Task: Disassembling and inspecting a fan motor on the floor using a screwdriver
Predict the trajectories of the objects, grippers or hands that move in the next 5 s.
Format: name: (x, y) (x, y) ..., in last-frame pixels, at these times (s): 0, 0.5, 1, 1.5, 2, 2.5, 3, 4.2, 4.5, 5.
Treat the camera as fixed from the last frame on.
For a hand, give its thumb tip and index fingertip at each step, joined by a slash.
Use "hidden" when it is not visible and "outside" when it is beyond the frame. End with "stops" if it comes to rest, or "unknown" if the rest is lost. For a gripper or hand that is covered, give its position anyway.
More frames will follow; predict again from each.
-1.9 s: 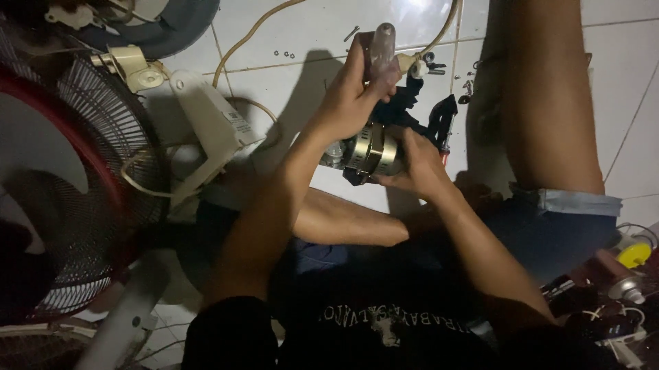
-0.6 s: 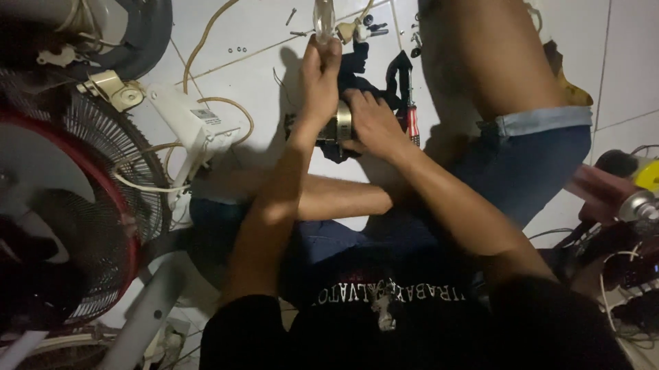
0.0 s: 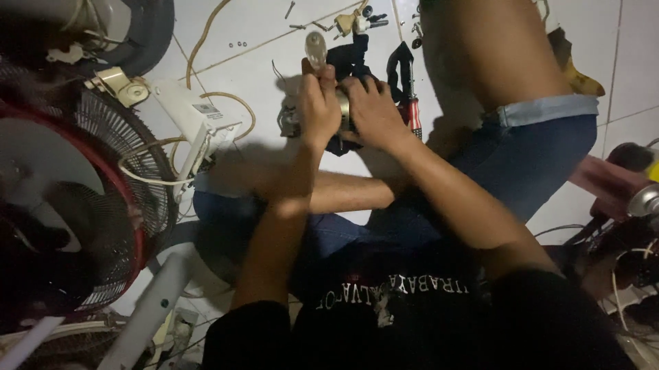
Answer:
metal fan motor: (341, 111) (337, 109) (339, 111) (340, 110) (330, 112) (325, 111) (322, 108) (323, 109) (324, 114) (330, 107)
pliers with clear and orange handles: (317, 60) (293, 41) (310, 21) (295, 31) (268, 48) (273, 133) (297, 158) (291, 167) (277, 163) (271, 156)
left hand: (330, 74)/(330, 88) (305, 52)/(319, 57) (320, 44)/(318, 26) (318, 54)/(320, 54) (284, 63)/(306, 69) (286, 124)/(305, 123) (326, 150)/(319, 138) (295, 125)/(314, 138) (292, 118)/(308, 129) (284, 119)/(290, 116)
right hand: (345, 124)/(345, 84) (346, 131)/(350, 81) (344, 133)/(350, 82) (345, 140)/(348, 77) (353, 135)/(341, 88) (340, 99)/(331, 87) (340, 96)/(331, 87) (338, 98)/(330, 88) (335, 100)/(334, 93) (352, 97)/(346, 87)

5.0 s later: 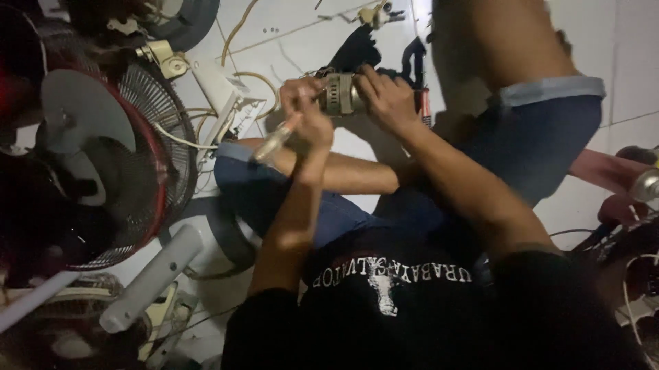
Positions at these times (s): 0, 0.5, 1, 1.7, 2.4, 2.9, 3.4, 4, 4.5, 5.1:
metal fan motor: (344, 94) (399, 36) (484, 51) (402, 61) (338, 84) (343, 79) (342, 73) (365, 98) (364, 90) (368, 80)
pliers with clear and orange handles: (287, 128) (153, 298) outside (162, 261) (166, 234) (171, 214) (216, 189) (316, 44) (314, 66) (310, 79)
red-handled screwdriver: (424, 103) (424, 103) (424, 103) hidden hidden hidden hidden hidden hidden (477, 52)
left hand: (303, 94)/(309, 93) (152, 248)/(157, 246) (139, 324)/(142, 323) (185, 227)/(196, 239) (197, 202)/(198, 215) (201, 191)/(205, 201) (261, 163)/(248, 166) (327, 52)/(344, 49) (350, 56)/(352, 65) (349, 57)/(355, 19)
right hand: (365, 87)/(360, 75) (406, 42)/(434, 12) (469, 24)/(550, 40) (376, 64)/(435, 34) (337, 80)/(341, 47) (353, 95)/(357, 57) (358, 104)/(363, 43) (422, 75)/(435, 67) (432, 67)/(434, 64) (518, 9)/(490, 5)

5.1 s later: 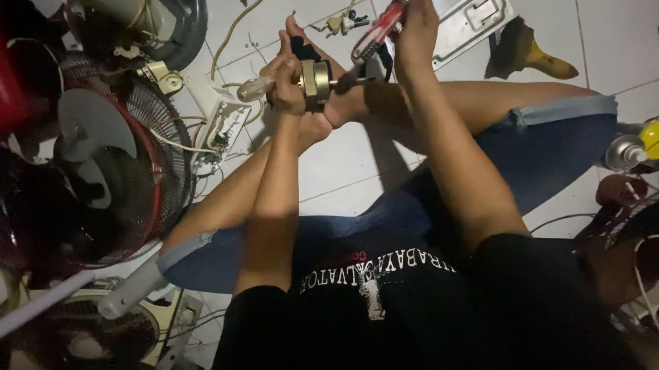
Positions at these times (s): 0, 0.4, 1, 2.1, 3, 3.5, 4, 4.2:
red-handled screwdriver: (376, 36) (358, 53) (360, 64) (366, 60) (357, 63) (355, 64) (361, 57) (362, 49)
left hand: (290, 64)/(292, 34) (292, 68)/(297, 79) (283, 65)/(288, 82) stops
right hand: outside/(398, 1) (375, 71)/(366, 49) (361, 69)/(359, 60) (382, 45)/(370, 51) (368, 65)/(364, 68) (373, 73)/(373, 66) (383, 70)/(368, 56) (372, 60)/(366, 43)

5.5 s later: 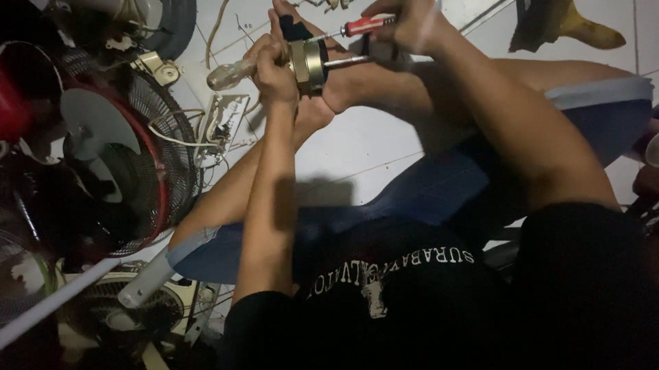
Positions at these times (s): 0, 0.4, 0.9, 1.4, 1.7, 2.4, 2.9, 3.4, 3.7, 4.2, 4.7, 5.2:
red-handled screwdriver: (360, 27) (361, 26) (359, 32) (360, 32) (358, 31) (358, 37) (354, 27) (350, 35) (352, 34) (349, 35) (348, 25) (350, 27)
left hand: (271, 49)/(277, 65) (272, 45)/(277, 31) (269, 47)/(276, 66) (270, 45)/(279, 64) (272, 49)/(281, 61) (275, 43)/(288, 57) (270, 41)/(281, 60) (269, 44)/(278, 15) (270, 45)/(287, 52) (263, 32)/(279, 61) (267, 43)/(281, 59) (267, 47)/(280, 61)
right hand: (379, 38)/(368, 15) (374, 33)/(366, 15) (379, 23)/(371, 28) (379, 22)/(370, 27) (377, 30)/(370, 22) (377, 23)/(371, 25) (372, 39)/(362, 18) (365, 33)/(369, 35) (342, 49)/(357, 13) (354, 40)/(358, 17) (366, 21)/(359, 13) (373, 29)/(361, 13)

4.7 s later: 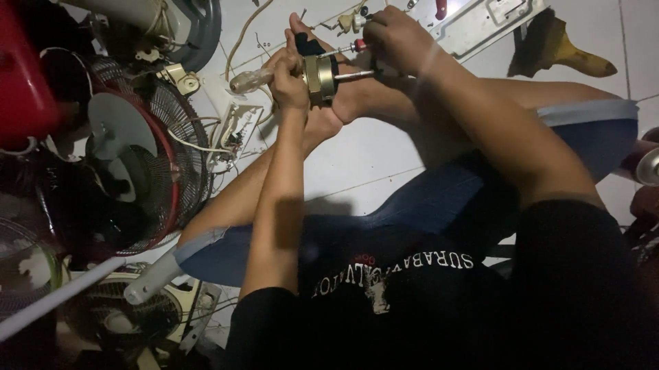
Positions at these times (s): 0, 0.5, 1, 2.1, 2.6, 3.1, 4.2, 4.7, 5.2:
metal fan motor: (318, 78) (317, 80) (315, 82) (320, 79) (322, 76) (322, 77) (321, 77) (326, 78) (334, 72)
pliers with clear and orange handles: (257, 78) (256, 80) (249, 87) (301, 18) (307, 17) (306, 16) (310, 24) (315, 22) (329, 3)
red-handled screwdriver: (359, 45) (361, 48) (365, 45) (427, 68) stops
left hand: (286, 58)/(298, 73) (286, 62)/(296, 74) (275, 60)/(281, 75) (305, 57)/(302, 59) (306, 54)/(306, 56) (306, 52)/(305, 52) (310, 58)/(309, 54) (311, 57)/(311, 51) (326, 48)/(321, 45)
right hand: (375, 43)/(369, 36) (381, 51)/(371, 36) (377, 57)/(368, 35) (334, 50)/(334, 49) (332, 47)/(331, 46) (331, 48)/(331, 49) (332, 49)/(332, 48) (338, 69)/(351, 77) (360, 70)/(369, 83)

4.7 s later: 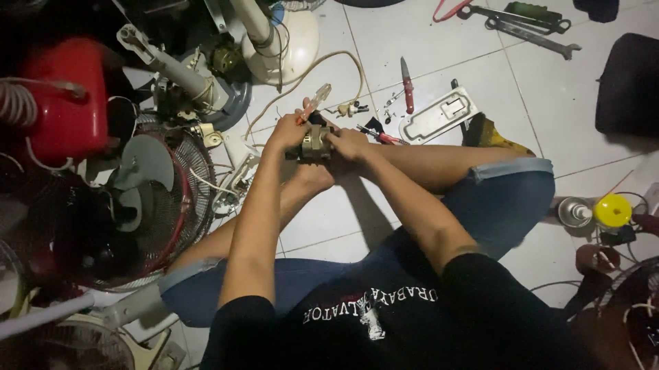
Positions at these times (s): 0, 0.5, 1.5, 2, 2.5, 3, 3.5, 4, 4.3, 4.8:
metal fan motor: (315, 144) (324, 134) (334, 130) (333, 130) (335, 128) (335, 135) (340, 213) (347, 237) (347, 204) (344, 182)
pliers with clear and orange handles: (311, 107) (325, 92) (333, 82) (332, 82) (333, 82) (330, 92) (330, 183) (337, 200) (336, 167) (330, 148)
left hand: (306, 128)/(306, 126) (320, 117)/(316, 117) (329, 113)/(326, 113) (326, 112)/(323, 115) (325, 110)/(320, 112) (323, 127)/(319, 125) (324, 209)/(321, 201) (331, 230)/(327, 224) (331, 196)/(329, 194) (332, 169)/(332, 172)
right hand: (326, 135)/(333, 146) (342, 132)/(347, 145) (350, 126)/(365, 147) (350, 128)/(365, 147) (351, 125)/(363, 137) (349, 140)/(365, 145) (356, 218)/(378, 212) (363, 243)/(388, 238) (368, 206)/(385, 202) (347, 165)/(373, 177)

